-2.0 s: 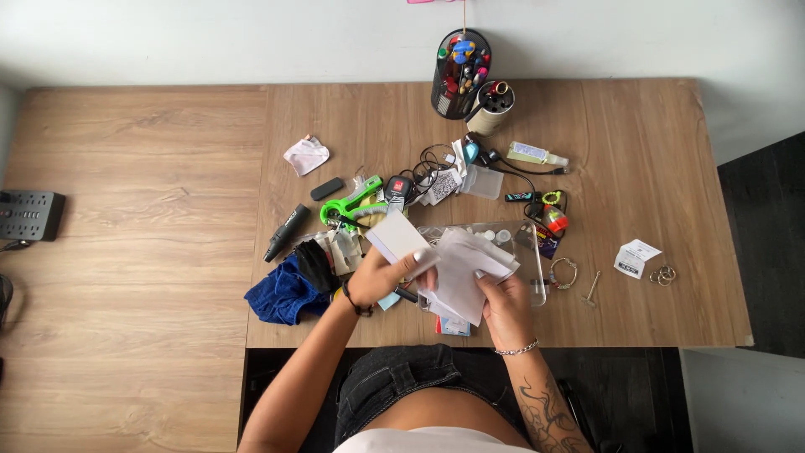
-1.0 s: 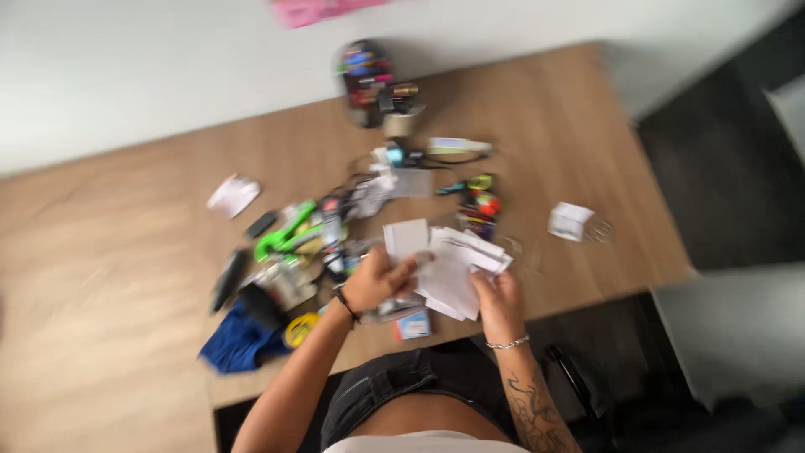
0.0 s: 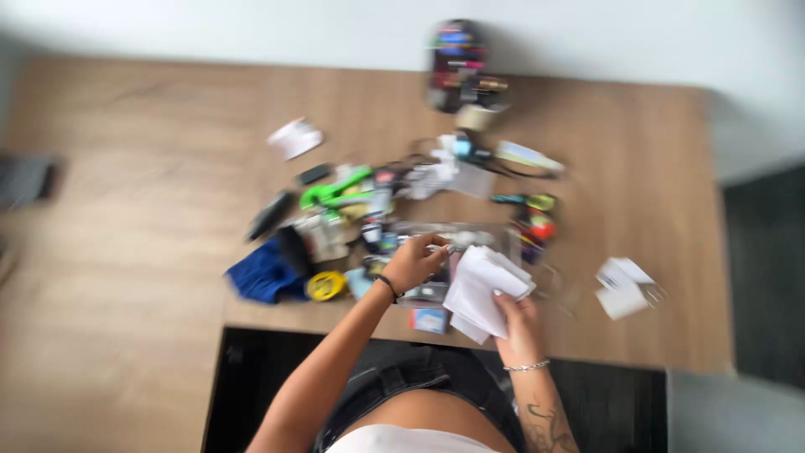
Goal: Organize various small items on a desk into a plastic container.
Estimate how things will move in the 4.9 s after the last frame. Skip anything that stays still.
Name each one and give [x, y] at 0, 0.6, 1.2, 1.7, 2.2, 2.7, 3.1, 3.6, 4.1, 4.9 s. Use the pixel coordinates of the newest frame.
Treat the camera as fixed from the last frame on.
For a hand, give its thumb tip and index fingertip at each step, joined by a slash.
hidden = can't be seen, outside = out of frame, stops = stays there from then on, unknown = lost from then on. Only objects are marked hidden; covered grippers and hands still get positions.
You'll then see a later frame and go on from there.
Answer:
stack of white papers: [484, 291] [395, 284] [389, 283] [372, 275] [384, 263] [372, 276] [372, 279] [398, 262] [399, 266] [419, 262]
cream perforated note sheet: [326, 237] [308, 254] [279, 250] [364, 261] [385, 271] [373, 268] [374, 276] [396, 259] [396, 264] [415, 262]
small clear plastic wrapper: hidden hidden hidden hidden [324, 252] [324, 252] [324, 252] [324, 254] [306, 261] [330, 251]
left hand: [448, 251]/[448, 248] [321, 272]/[304, 254] [262, 247]/[250, 255] [333, 268]/[324, 270] [362, 270]/[352, 266] [370, 293]/[365, 258] [318, 243]/[308, 225] [313, 268]/[315, 262] [306, 272]/[306, 259] [311, 278]/[315, 268]
right hand: [499, 295]/[496, 280] [405, 283]/[402, 276] [400, 279]/[395, 273] [388, 269]/[380, 264] [393, 271]/[390, 268] [381, 279]/[373, 266] [381, 283]/[380, 287] [403, 262]/[405, 247] [403, 269]/[406, 256] [423, 264]/[426, 251]

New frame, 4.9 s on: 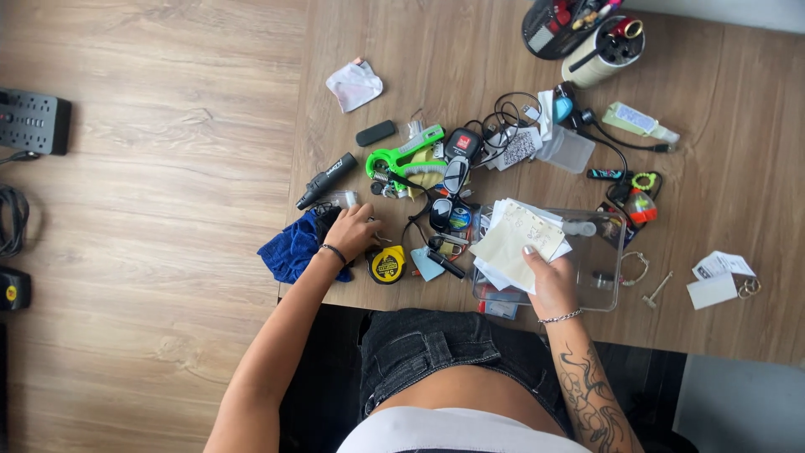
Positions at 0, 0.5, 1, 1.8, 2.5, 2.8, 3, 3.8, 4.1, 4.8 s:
stack of white papers: [518, 244] [574, 281] [710, 342] [727, 332] [562, 279] [579, 282] [571, 284] [594, 302] stops
cream perforated note sheet: [517, 245] [572, 283] [714, 341] [730, 330] [566, 276] [584, 281] [574, 281] [605, 296] stops
small clear plastic wrapper: [409, 219] [431, 215] [697, 271] [732, 282] [758, 289] stops
light blue cloth: [426, 263] [426, 263] [426, 263] [426, 263] [455, 263] [441, 240] [462, 257] [563, 285] [554, 278] [550, 278]
left hand: [376, 242]/[381, 231] [429, 214]/[436, 205] [717, 249]/[705, 259] [771, 253]/[779, 250] [462, 286]/[457, 278] [436, 255]/[432, 255] [460, 266]/[458, 258] [606, 321]/[610, 311] [573, 307]/[573, 296] [563, 305]/[586, 280]
right hand: [527, 249]/[525, 231] [582, 288]/[584, 266] [728, 354]/[720, 335] [744, 346]/[735, 326] [577, 285]/[573, 260] [595, 290]/[589, 268] [585, 290]/[581, 265] [599, 312]/[598, 285] [593, 309]/[589, 287] [606, 309]/[601, 282]

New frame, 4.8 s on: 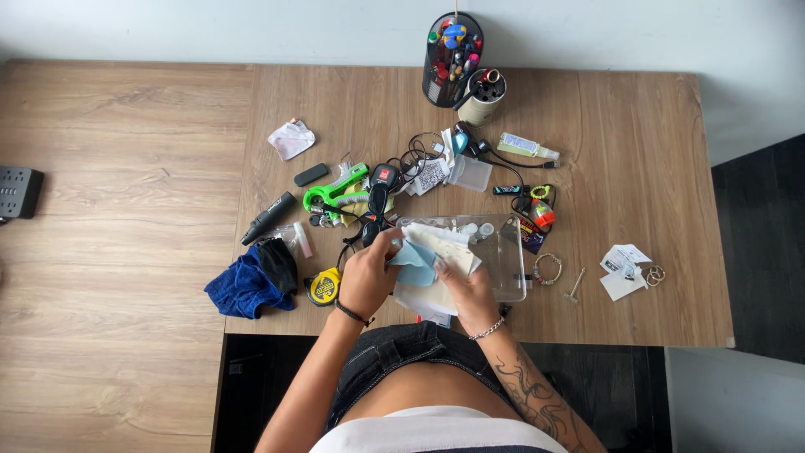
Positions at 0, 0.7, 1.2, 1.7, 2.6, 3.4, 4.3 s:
cream perforated note sheet: [441, 255] [449, 263] [453, 261] [453, 260] [442, 263] [428, 253] [397, 239]
light blue cloth: [414, 263] [408, 280] [413, 276] [413, 266] [415, 258] [440, 258] [444, 248]
left hand: [394, 263]/[399, 233] [377, 264]/[380, 266] [388, 265]/[389, 258] [391, 258]/[379, 266] [399, 259]/[403, 257] [416, 257]/[413, 256] [419, 258]/[422, 254]
right hand: [439, 267]/[438, 249] [443, 268]/[439, 253] [445, 265]/[447, 253] [446, 264]/[447, 253] [432, 269]/[430, 259] stops

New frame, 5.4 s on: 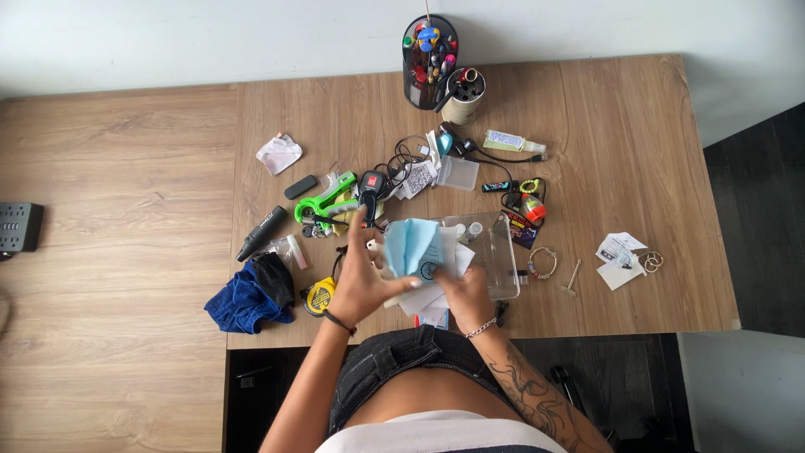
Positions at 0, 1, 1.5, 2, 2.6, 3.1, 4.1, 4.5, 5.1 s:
stack of white papers: [430, 271] [427, 269] [422, 280] [415, 280] [411, 292] [404, 292] [454, 238] [448, 231] [416, 254]
cream perforated note sheet: [384, 253] [450, 240] [436, 237] [419, 234] [403, 252] [403, 257] [476, 215] [468, 210] [426, 218]
light blue cloth: [414, 248] [416, 244] [420, 250] [412, 284] [408, 294] [402, 297] [448, 232] [441, 226] [422, 234]
receipt with QR code: [418, 179] [418, 179] [418, 179] [418, 179] [418, 179] [418, 179] [407, 170] [391, 176] [405, 266]
left hand: [407, 272]/[363, 211] [414, 269]/[388, 261] [390, 240]/[393, 229] [374, 298]/[383, 297] [397, 286]/[364, 231] [399, 298]/[374, 252] [417, 192]/[418, 179] [383, 180]/[380, 180] [407, 248]/[403, 236]
right hand: [433, 273]/[433, 279] [428, 269]/[431, 281] [432, 278]/[427, 265] [435, 278]/[419, 259] [418, 293]/[410, 276] [417, 286]/[409, 281] [463, 242]/[464, 228] [456, 235]/[459, 220] [429, 256]/[423, 242]

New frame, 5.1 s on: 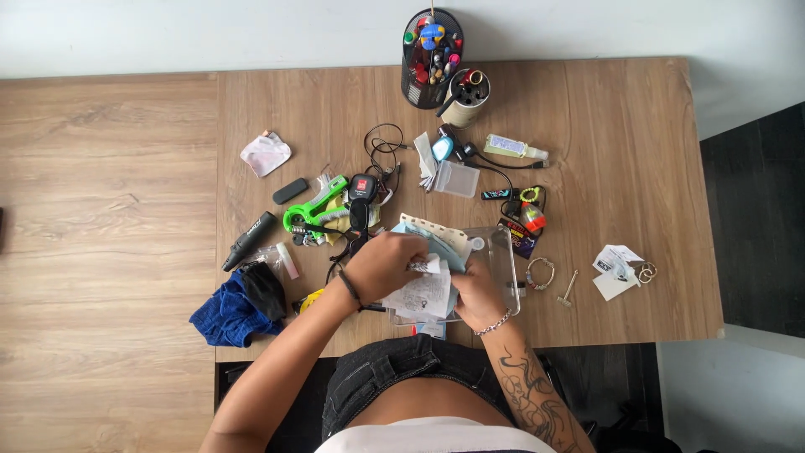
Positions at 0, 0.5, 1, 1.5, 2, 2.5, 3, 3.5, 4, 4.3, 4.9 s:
stack of white papers: [428, 271] [420, 304] [421, 304] [426, 300] [421, 293] [428, 287] [438, 275] [458, 261] [480, 245] [454, 235] [447, 263]
cream perforated note sheet: [438, 233] [434, 239] [431, 245] [428, 251] [432, 250] [437, 243] [449, 235] [469, 223] [497, 210] [471, 198] [459, 219]
light blue cloth: [434, 249] [390, 310] [387, 305] [398, 270] [397, 266] [433, 260] [417, 260] [438, 245] [456, 234] [438, 202] [420, 229]
receipt with QR code: [419, 288] [429, 304] [428, 290] [441, 299] [433, 303] [430, 299] [439, 281] [458, 261] [483, 244] [457, 243] [450, 284]
long receipt with barcode: [425, 154] [425, 154] [425, 154] [425, 154] [425, 154] [425, 154] [425, 154] [425, 154] [416, 145] [451, 209] [450, 254]
left hand: [423, 273]/[419, 260] [419, 285]/[410, 267] [415, 246]/[415, 239] [435, 324]/[440, 306] [409, 328]/[424, 319] [424, 273]/[415, 248] [398, 243]/[383, 223] [416, 218]/[417, 226] [418, 160]/[411, 160] [444, 221]/[429, 217] [436, 274]/[438, 264]
right hand: [442, 273]/[434, 258] [427, 311]/[426, 298] [428, 309]/[424, 294] [443, 293]/[433, 286] [455, 280]/[433, 285] [441, 281]/[433, 275] [457, 263]/[449, 276] [460, 257]/[460, 250] [485, 241]/[482, 233] [461, 236]/[457, 234] [459, 261]/[452, 257]

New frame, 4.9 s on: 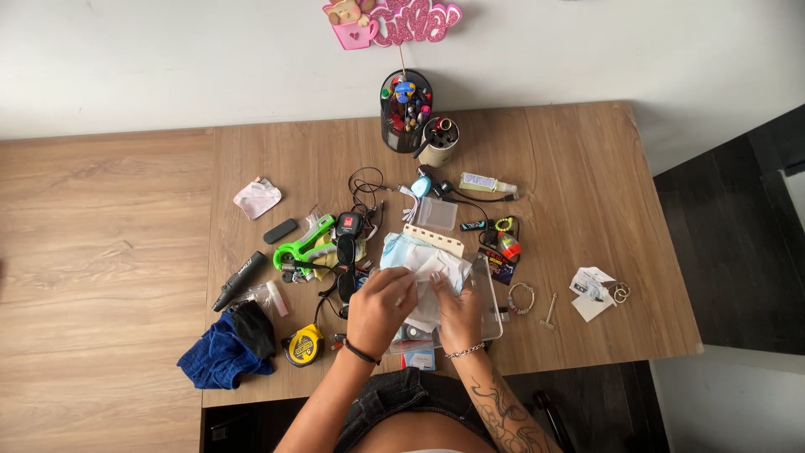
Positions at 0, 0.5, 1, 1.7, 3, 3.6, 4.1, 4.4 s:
stack of white papers: [425, 282] [428, 286] [429, 286] [412, 304] [411, 307] [407, 353] [367, 343] [356, 337]
cream perforated note sheet: [434, 240] [438, 247] [438, 244] [423, 259] hidden hidden [356, 296] [347, 290]
light blue cloth: [399, 252] [401, 257] [401, 257] [376, 316] hidden [370, 357] [329, 326] [323, 323]
long receipt with barcode: [424, 268] [423, 280] [423, 282] [381, 267] [412, 291] [408, 353] [362, 334] [348, 325]
left hand: [412, 288]/[413, 278] [407, 283]/[400, 271] [411, 281]/[409, 281] [342, 235]/[345, 237] [394, 251]/[393, 244] [386, 351]/[392, 336] [350, 335]/[346, 321] [340, 332]/[343, 325]
right hand: [437, 279]/[431, 277] [442, 280]/[437, 274] [442, 280]/[437, 283] [420, 293]/[416, 299] [410, 314]/[406, 309] [421, 322]/[403, 321] [378, 360]/[371, 338] [361, 335]/[359, 333]

